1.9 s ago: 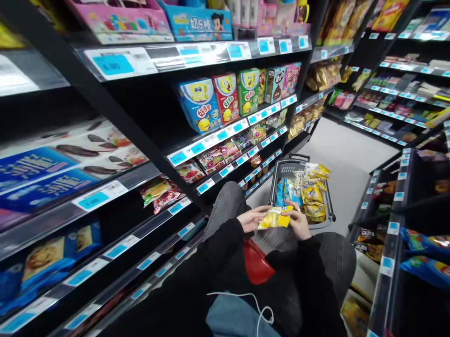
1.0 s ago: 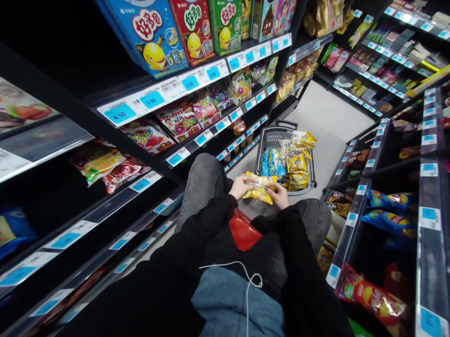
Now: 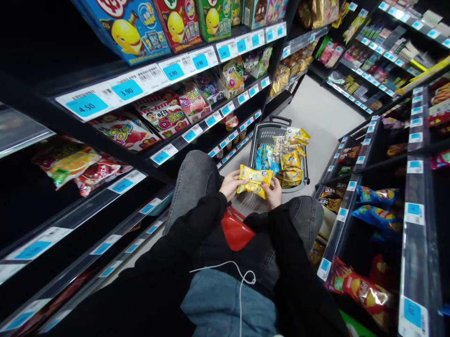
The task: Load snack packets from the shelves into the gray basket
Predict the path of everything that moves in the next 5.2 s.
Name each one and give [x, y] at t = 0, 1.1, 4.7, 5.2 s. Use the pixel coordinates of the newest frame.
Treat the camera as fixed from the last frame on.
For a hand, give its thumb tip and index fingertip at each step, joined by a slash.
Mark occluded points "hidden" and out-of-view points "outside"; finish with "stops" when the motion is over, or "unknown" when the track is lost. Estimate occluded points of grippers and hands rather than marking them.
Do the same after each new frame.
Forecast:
yellow snack packet: [254, 181] [245, 193] [290, 177] [290, 177]
left hand: [250, 181]/[245, 171] [249, 194]/[248, 188] [244, 182]/[235, 184] [244, 182]/[235, 184]
right hand: [262, 183]/[268, 179] [257, 193]/[254, 188] unknown

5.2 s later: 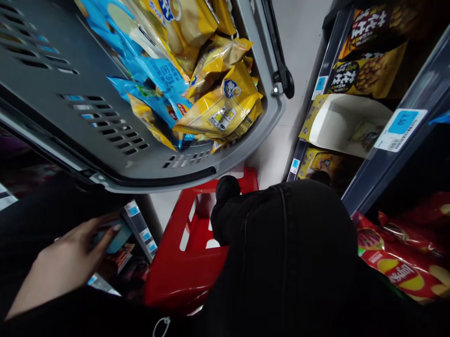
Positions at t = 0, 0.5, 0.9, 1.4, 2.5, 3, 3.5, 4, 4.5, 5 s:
left hand: [115, 226]/[117, 219] [124, 237]/[136, 215] unknown

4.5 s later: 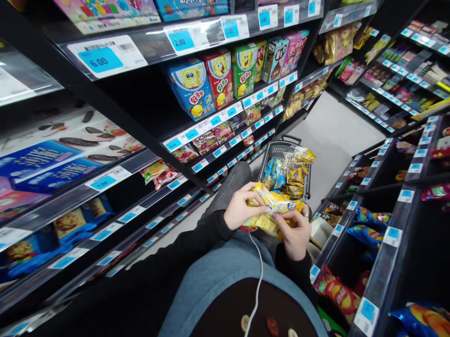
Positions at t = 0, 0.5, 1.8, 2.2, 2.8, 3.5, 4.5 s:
yellow snack packet: [278, 201] [277, 201] [265, 212] [270, 182] stops
yellow snack packet: [266, 222] [267, 221] [253, 217] [243, 184] [272, 188] [269, 195] [253, 206]
left hand: [273, 211]/[265, 210] [273, 212]/[259, 205] [257, 202]/[260, 200] [244, 174]/[233, 165] [271, 189]/[271, 181] [271, 197]/[263, 197] [249, 201]/[238, 204]
right hand: [274, 214]/[279, 222] [278, 212]/[286, 222] [280, 209]/[279, 201] [277, 179]/[280, 180] [280, 195]/[288, 184] [278, 200]/[277, 204] [267, 205]/[273, 201]

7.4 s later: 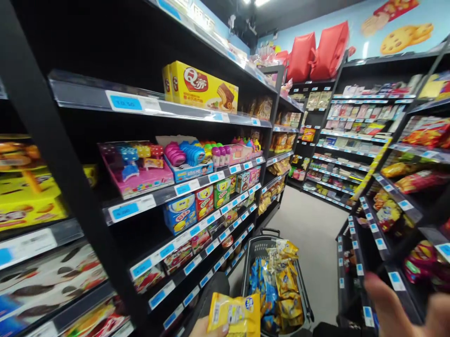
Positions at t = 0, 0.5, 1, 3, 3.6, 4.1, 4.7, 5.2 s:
yellow snack packet: hidden hidden hidden hidden hidden hidden outside [262, 326]

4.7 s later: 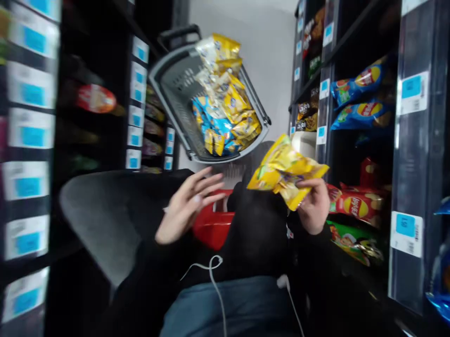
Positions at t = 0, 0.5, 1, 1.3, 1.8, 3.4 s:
yellow snack packet: [287, 171] [209, 176] [219, 180] [219, 173] [219, 174] hidden
left hand: [202, 192]/[208, 172] [169, 199]/[191, 188] [181, 216]/[194, 189] [183, 215]/[184, 190] [194, 203]/[187, 195] [194, 195]/[195, 189]
right hand: [301, 197]/[299, 186] [202, 208]/[204, 185] [221, 199]/[211, 202] [215, 196]/[214, 177] [209, 203]/[208, 195] unknown

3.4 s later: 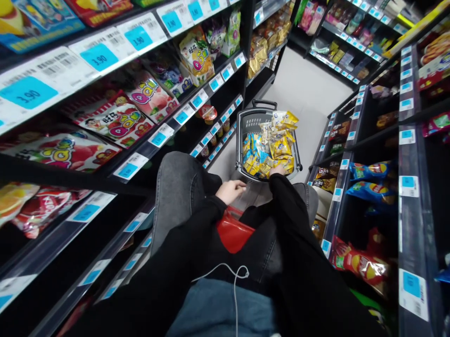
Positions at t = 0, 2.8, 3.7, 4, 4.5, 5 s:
left hand: [246, 189]/[246, 186] [283, 185]/[281, 185] [272, 206]/[263, 203] [276, 207]/[263, 205] [274, 204]/[268, 190] [274, 201]/[270, 201]

